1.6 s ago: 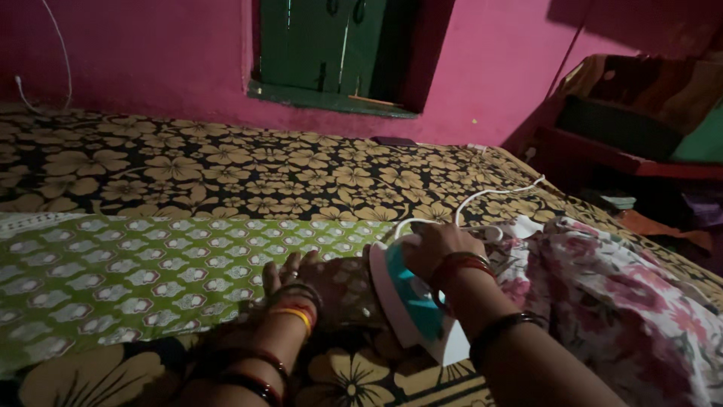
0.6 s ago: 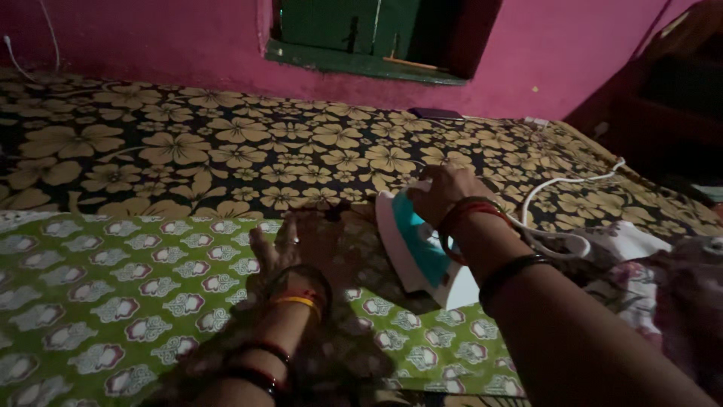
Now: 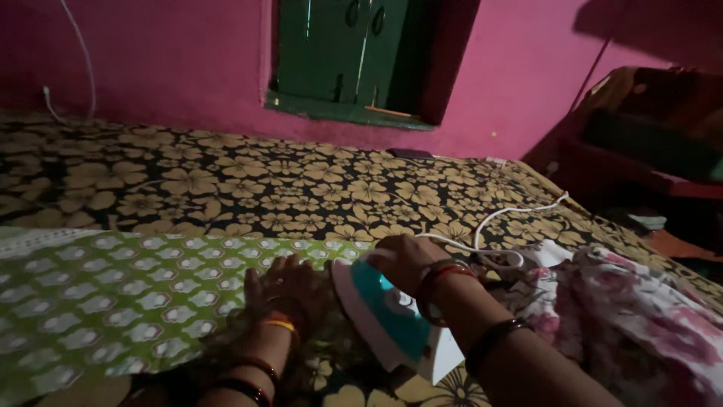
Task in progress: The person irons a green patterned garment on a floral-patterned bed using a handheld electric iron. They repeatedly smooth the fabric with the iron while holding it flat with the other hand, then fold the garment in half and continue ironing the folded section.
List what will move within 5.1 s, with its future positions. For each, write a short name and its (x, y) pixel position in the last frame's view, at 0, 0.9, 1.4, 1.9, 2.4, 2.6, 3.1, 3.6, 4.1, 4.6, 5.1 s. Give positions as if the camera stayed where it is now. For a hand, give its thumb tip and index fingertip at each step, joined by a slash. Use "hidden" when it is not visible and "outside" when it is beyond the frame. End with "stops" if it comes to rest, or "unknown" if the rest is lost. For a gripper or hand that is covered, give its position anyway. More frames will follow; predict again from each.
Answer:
white and teal electric iron: (393, 317) (362, 319) (351, 281) (338, 273) (309, 316) (305, 298) (292, 264) (290, 277) (265, 314) (260, 287) (251, 262)
green patterned garment: (198, 296) (146, 308) (194, 310) (188, 303) (175, 310) (172, 304) (160, 318) (154, 315) (152, 306) (168, 310) (166, 307)
left hand: (329, 291)/(308, 262) (287, 320)/(269, 280) (239, 315)/(239, 298) (270, 288)/(265, 259) (266, 294)/(241, 278) (255, 292)/(228, 272) (255, 281)/(229, 256) (246, 280)/(223, 250) (235, 296)/(228, 268) (155, 294)/(157, 263) (187, 277)/(166, 246)
right hand: (372, 257)/(379, 258) (355, 270)/(367, 252) (353, 231)/(362, 221) (335, 231)/(350, 218) (308, 260)/(325, 248) (306, 249)/(323, 233) (294, 218)/(308, 209) (288, 231)/(304, 217) (262, 263)/(282, 243) (253, 241)/(272, 226) (237, 223)/(257, 207)

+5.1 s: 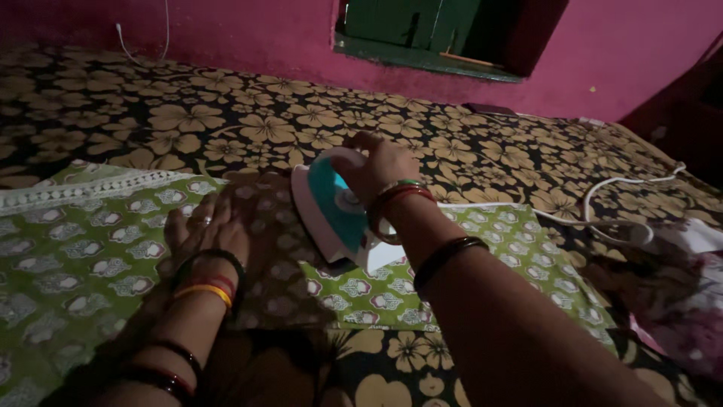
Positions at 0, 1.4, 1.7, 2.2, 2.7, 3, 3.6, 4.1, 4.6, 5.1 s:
white and teal electric iron: (341, 210) (293, 236) (276, 210) (269, 236) (255, 265) (235, 233) (218, 238) (212, 272) (191, 282) (174, 285)
green patterned garment: (249, 251) (219, 260) (215, 259) (200, 253) (175, 274) (174, 261) (191, 262) (184, 256) (135, 264) (101, 279)
left hand: (269, 223)/(247, 189) (189, 252)/(189, 229) (194, 253)/(195, 230) (224, 238)/(202, 202) (183, 277)/(169, 252) (169, 281)/(164, 255) (165, 270)/(171, 240) (150, 249)/(132, 214) (21, 300)/outside outside
right hand: (331, 165)/(348, 149) (280, 186)/(303, 165) (262, 163)/(284, 146) (252, 186)/(276, 161) (239, 209)/(265, 185) (217, 176)/(245, 155) (199, 188)/(225, 164) (188, 222)/(212, 189) (158, 226)/(205, 197) (131, 228)/(181, 201)

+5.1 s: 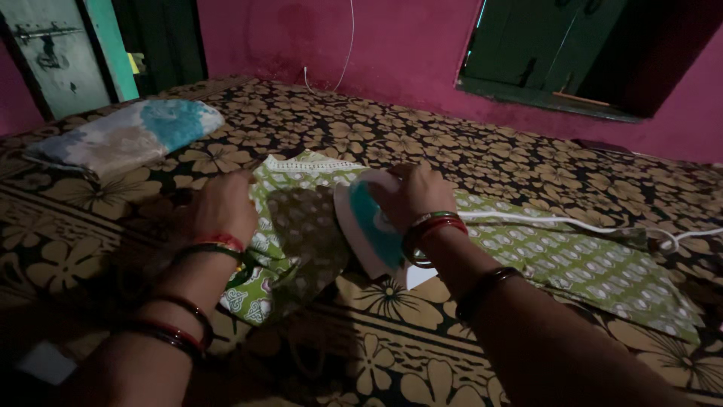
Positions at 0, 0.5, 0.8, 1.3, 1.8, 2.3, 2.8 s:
white and teal electric iron: (377, 226) (395, 224) (404, 221) (438, 219) (490, 219) (542, 208) (571, 194)
green patterned garment: (323, 220) (336, 216) (342, 214) (366, 220) (406, 228) (452, 224) (449, 230)
left hand: (247, 200)/(251, 182) (283, 186)/(261, 164) (280, 234)/(243, 208) (353, 222)/(336, 186) (398, 174)/(373, 163) (444, 160)/(428, 175) (430, 234)/(430, 230)
right hand: (367, 186)/(386, 177) (389, 183)/(410, 174) (399, 181)/(419, 170) (435, 175)/(451, 168) (490, 173)/(505, 170) (548, 165)/(566, 161) (576, 148)/(590, 149)

